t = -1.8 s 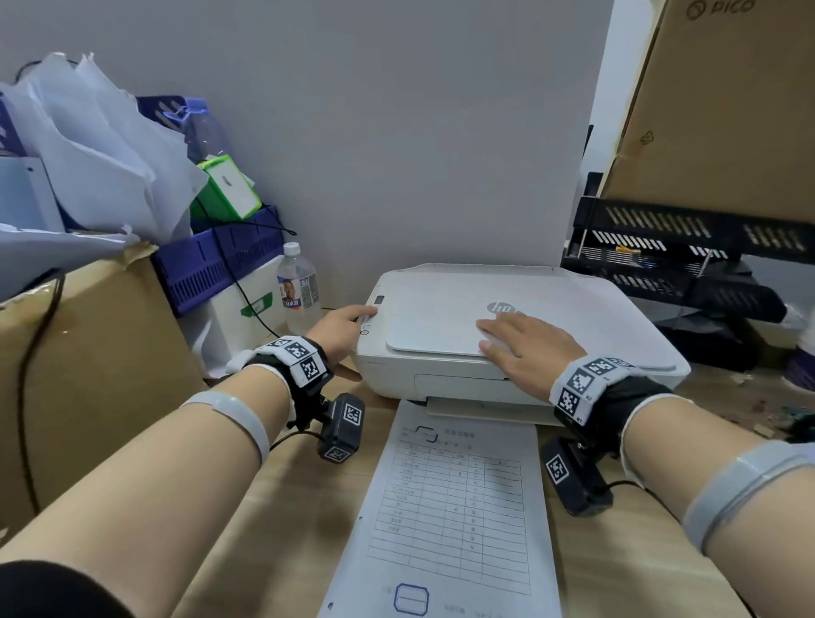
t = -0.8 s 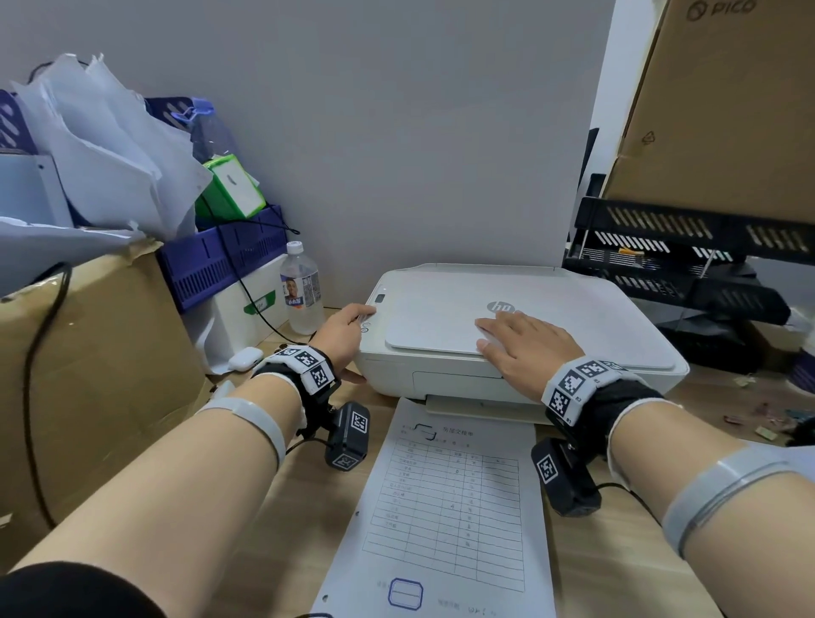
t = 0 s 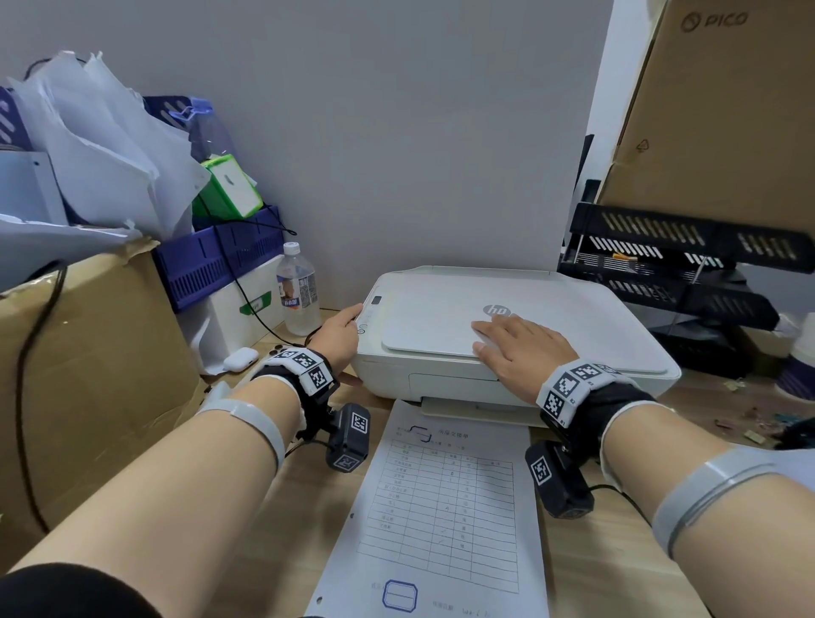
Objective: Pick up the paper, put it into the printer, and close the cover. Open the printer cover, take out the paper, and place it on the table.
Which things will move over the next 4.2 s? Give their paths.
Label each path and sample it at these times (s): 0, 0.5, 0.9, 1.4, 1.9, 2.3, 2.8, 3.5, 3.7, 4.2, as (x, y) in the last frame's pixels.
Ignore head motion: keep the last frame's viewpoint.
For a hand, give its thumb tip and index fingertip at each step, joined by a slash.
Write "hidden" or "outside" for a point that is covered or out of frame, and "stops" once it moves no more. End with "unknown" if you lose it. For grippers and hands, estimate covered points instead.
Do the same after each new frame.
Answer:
white printer cover: (512, 315) (512, 315) (512, 315) (512, 315) (512, 315) (512, 315) (514, 314) (521, 227) (516, 206) (507, 203)
left hand: (358, 321)/(373, 303) (359, 320)/(371, 303) (362, 321)/(372, 304) (359, 320)/(374, 302) (357, 319)/(371, 304) (355, 318)/(365, 303) (359, 323)/(369, 310) (412, 212)/(411, 218) (412, 195)/(410, 193) (425, 216)/(408, 192)
right hand: (479, 341)/(475, 322) (479, 341)/(475, 322) (480, 341)/(476, 322) (480, 341)/(476, 321) (471, 350)/(476, 322) (472, 349)/(474, 325) (472, 348)/(478, 329) (530, 211)/(553, 183) (527, 278)/(539, 253) (531, 334)/(540, 316)

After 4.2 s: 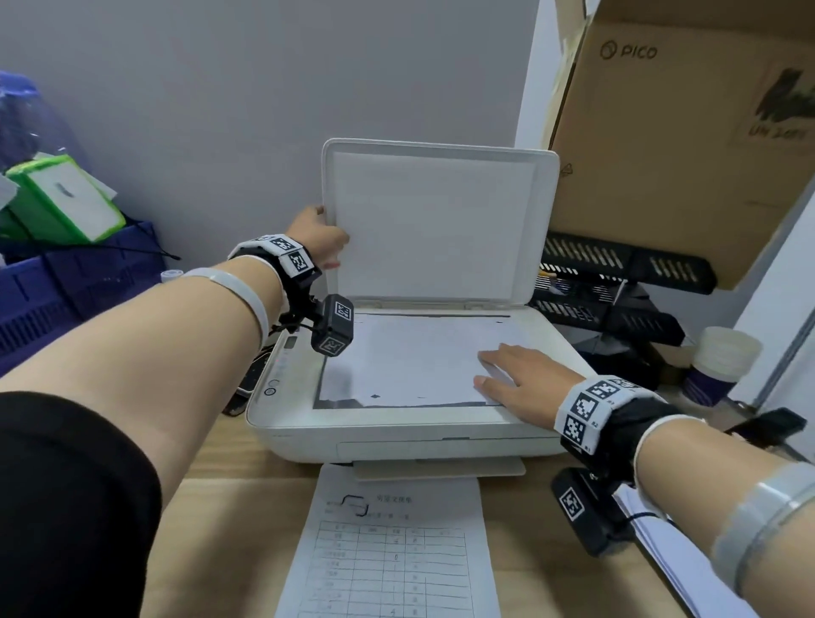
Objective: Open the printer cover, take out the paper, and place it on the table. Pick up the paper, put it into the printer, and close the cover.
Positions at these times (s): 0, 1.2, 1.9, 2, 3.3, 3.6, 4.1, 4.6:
white printer cover: (437, 224) (454, 246) stops
sheet with dense text blocks: (420, 361) outside outside stops
sheet with printed table and blue stamps: (395, 554) (395, 554) (395, 554) (395, 554) (402, 617) (421, 612) outside (460, 330)
left hand: (346, 240)/(324, 209) (638, 403)/(628, 377) (696, 511)/(695, 485) (665, 507)/(670, 496) (312, 558)/(303, 514) (316, 565)/(312, 532) (410, 509)/(382, 462) (352, 236)/(351, 237)
right hand: (475, 378)/(480, 351) outside outside outside (498, 598)/outside (518, 579)/(533, 602) (528, 522)/(544, 537) (620, 279)/(619, 297)

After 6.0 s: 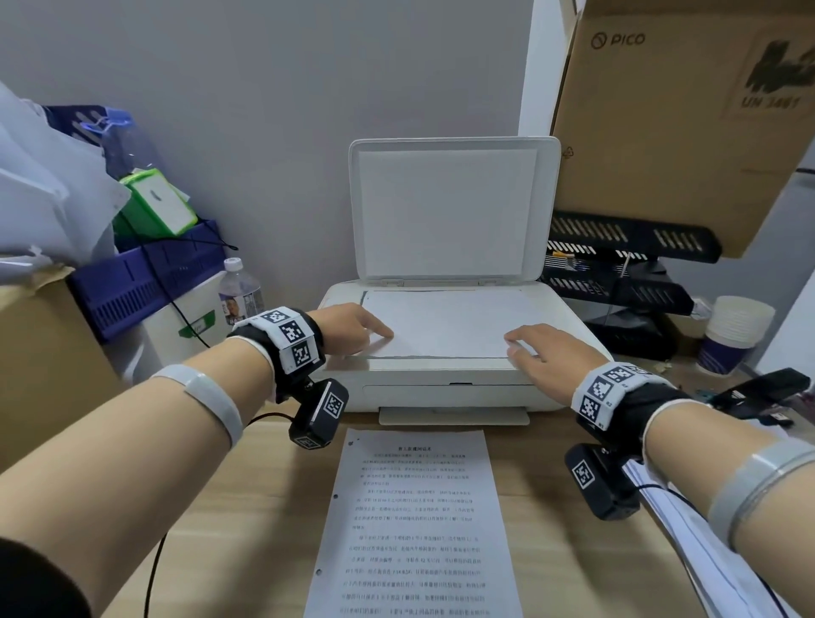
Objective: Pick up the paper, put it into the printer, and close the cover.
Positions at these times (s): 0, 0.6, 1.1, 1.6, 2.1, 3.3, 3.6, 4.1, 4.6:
white printer cover: (452, 210) (452, 210) (453, 208) (420, 283) (459, 320) stops
sheet with printed table and blue stamps: (450, 322) (432, 320) stops
left hand: (351, 337)/(395, 336) (363, 255)/(358, 232) (376, 207)/(354, 190) (337, 306)/(347, 292) (303, 350)/(325, 326) (309, 366)/(325, 328) (311, 368)/(326, 329) (311, 353)/(332, 325) (314, 351)/(333, 327)
right hand: (511, 346)/(505, 337) (471, 271)/(474, 258) (453, 223)/(456, 180) (439, 296)/(430, 290) (427, 340)/(428, 341) (429, 348)/(426, 330) stops

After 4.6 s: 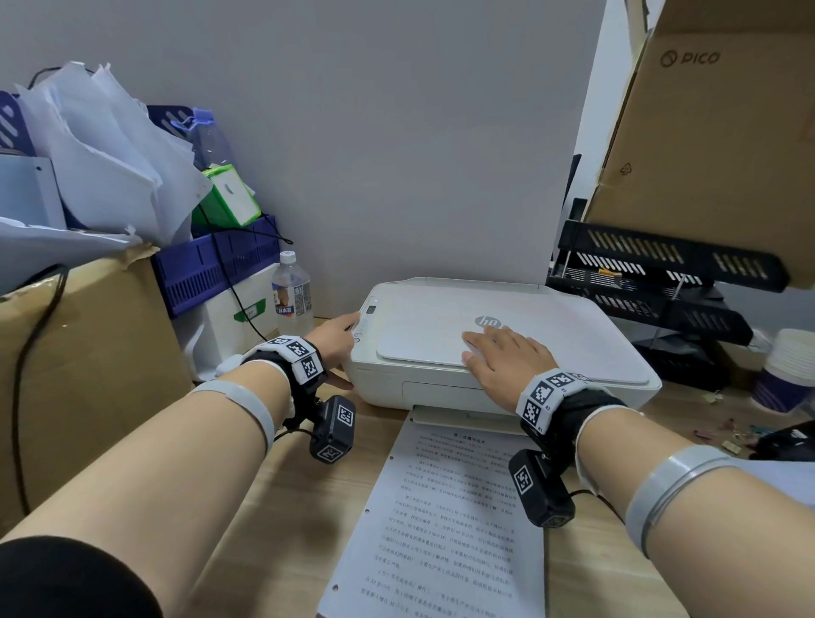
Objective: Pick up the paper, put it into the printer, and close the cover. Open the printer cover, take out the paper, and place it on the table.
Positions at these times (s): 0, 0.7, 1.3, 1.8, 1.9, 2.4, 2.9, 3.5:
white printer cover: (502, 326) (502, 326) (502, 326) (502, 326) (502, 323) (512, 255) (499, 217) (501, 224)
left hand: (358, 343)/(378, 322) (356, 345)/(373, 320) (359, 345)/(377, 321) (350, 345)/(364, 334) (364, 326)/(368, 312) (411, 255)/(407, 264) (418, 225)/(416, 211) (428, 260)/(435, 258)
right hand: (469, 351)/(467, 333) (470, 351)/(466, 332) (469, 351)/(467, 333) (459, 360)/(470, 338) (458, 358)/(471, 344) (494, 233)/(498, 207) (502, 316)/(511, 297) (505, 358)/(531, 341)

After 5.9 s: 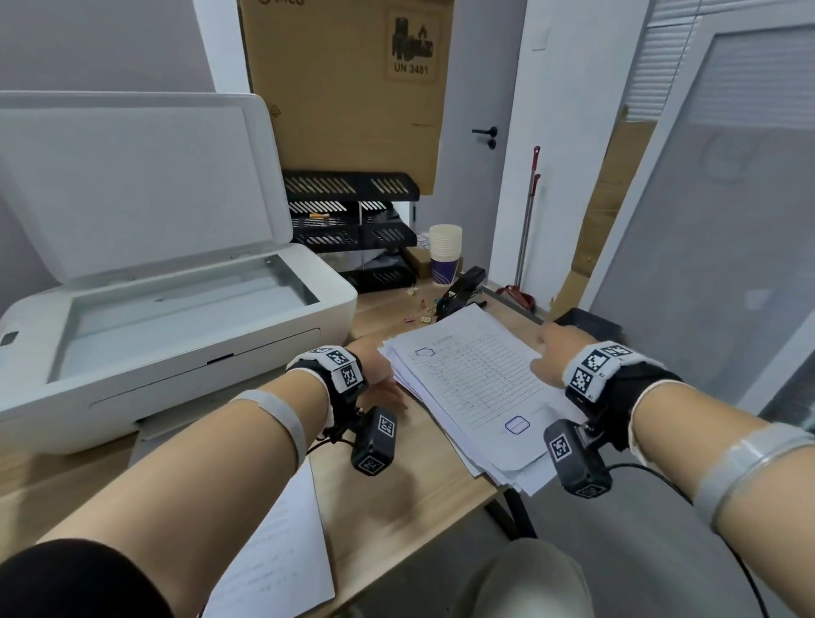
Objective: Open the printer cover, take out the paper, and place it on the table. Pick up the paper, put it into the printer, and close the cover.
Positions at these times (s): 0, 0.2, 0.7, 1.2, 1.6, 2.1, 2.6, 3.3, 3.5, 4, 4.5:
sheet with printed table and blue stamps: (481, 382) (404, 330) stops
sheet with printed paragraphs: (267, 548) (267, 548) (267, 548) (250, 546) (221, 388) (146, 240) (182, 295) (188, 300) (189, 299) (174, 302) (174, 302)
left hand: (391, 380)/(391, 377) (340, 388)/(343, 384) (169, 469)/(173, 467) (194, 449)/(214, 378) (107, 312)/(97, 327) (4, 203)/(16, 205) (111, 337)/(119, 331) (116, 344)/(131, 335) (120, 338)/(127, 331) (53, 198)/outside (27, 174)/outside
right hand: (539, 359)/(540, 346) (404, 378)/(399, 382) (285, 454)/(307, 447) (275, 454)/(273, 463) (289, 297)/(311, 310) (266, 186)/(236, 185) (284, 294)/(269, 298) (275, 298)/(279, 295) (269, 293)/(278, 291) (152, 198)/(157, 179) (142, 201)/(117, 145)

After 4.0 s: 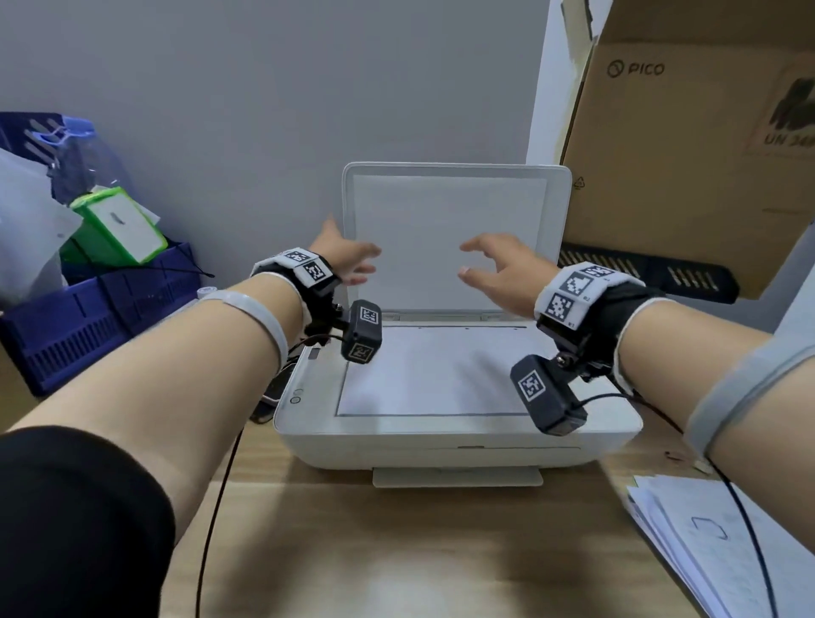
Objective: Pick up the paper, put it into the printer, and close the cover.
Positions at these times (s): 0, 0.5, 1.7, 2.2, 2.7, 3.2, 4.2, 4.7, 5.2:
white printer cover: (455, 240) (458, 242) (468, 370) stops
left hand: (379, 252)/(334, 220) (370, 231)/(349, 221) (281, 407)/(313, 375) (293, 422)/(310, 377) (293, 425)/(313, 378) (294, 420)/(322, 381) (286, 408)/(312, 377) (285, 405)/(310, 374) (284, 406)/(316, 385)
right hand: (460, 270)/(463, 249) (450, 271)/(446, 217) (434, 408)/(423, 382) (434, 406)/(423, 380) (435, 406)/(423, 380) (434, 406)/(424, 379) (433, 408)/(423, 381) (427, 412)/(424, 378) (424, 421)/(426, 394)

